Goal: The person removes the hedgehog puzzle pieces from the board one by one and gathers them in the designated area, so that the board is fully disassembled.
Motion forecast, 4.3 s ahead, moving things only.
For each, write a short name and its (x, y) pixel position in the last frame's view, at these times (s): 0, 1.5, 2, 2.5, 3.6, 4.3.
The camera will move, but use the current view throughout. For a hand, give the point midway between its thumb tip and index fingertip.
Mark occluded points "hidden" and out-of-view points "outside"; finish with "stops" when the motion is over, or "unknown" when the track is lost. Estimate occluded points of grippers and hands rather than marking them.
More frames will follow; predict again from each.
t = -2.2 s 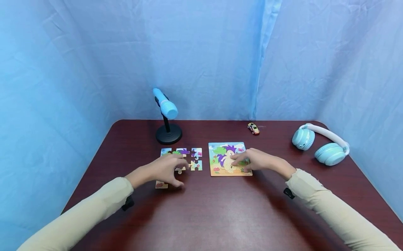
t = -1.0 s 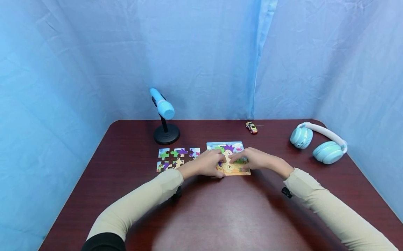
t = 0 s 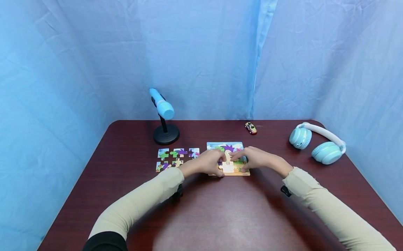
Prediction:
yellow puzzle edge piece: (229, 167) (229, 166) (225, 167) (209, 172) (179, 181) (177, 181)
left hand: (228, 168) (230, 166) (225, 167) (210, 172) (179, 180) (177, 181)

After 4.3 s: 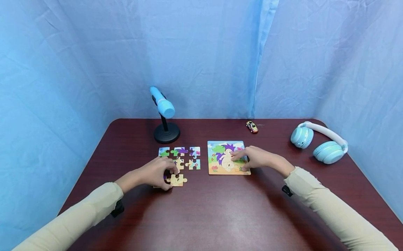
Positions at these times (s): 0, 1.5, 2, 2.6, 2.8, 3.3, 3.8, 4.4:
left hand: (177, 180) (176, 181) (176, 181) (185, 176) (194, 174) (224, 167) (239, 166) (241, 165)

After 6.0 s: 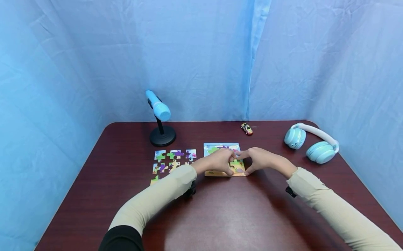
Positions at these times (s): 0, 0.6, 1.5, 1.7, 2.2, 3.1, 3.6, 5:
green and orange puzzle corner piece: (237, 167) (237, 167) (217, 174) (211, 175) (197, 179) (190, 181) stops
left hand: (237, 166) (234, 167) (218, 173) (212, 173) (198, 177) (192, 180) stops

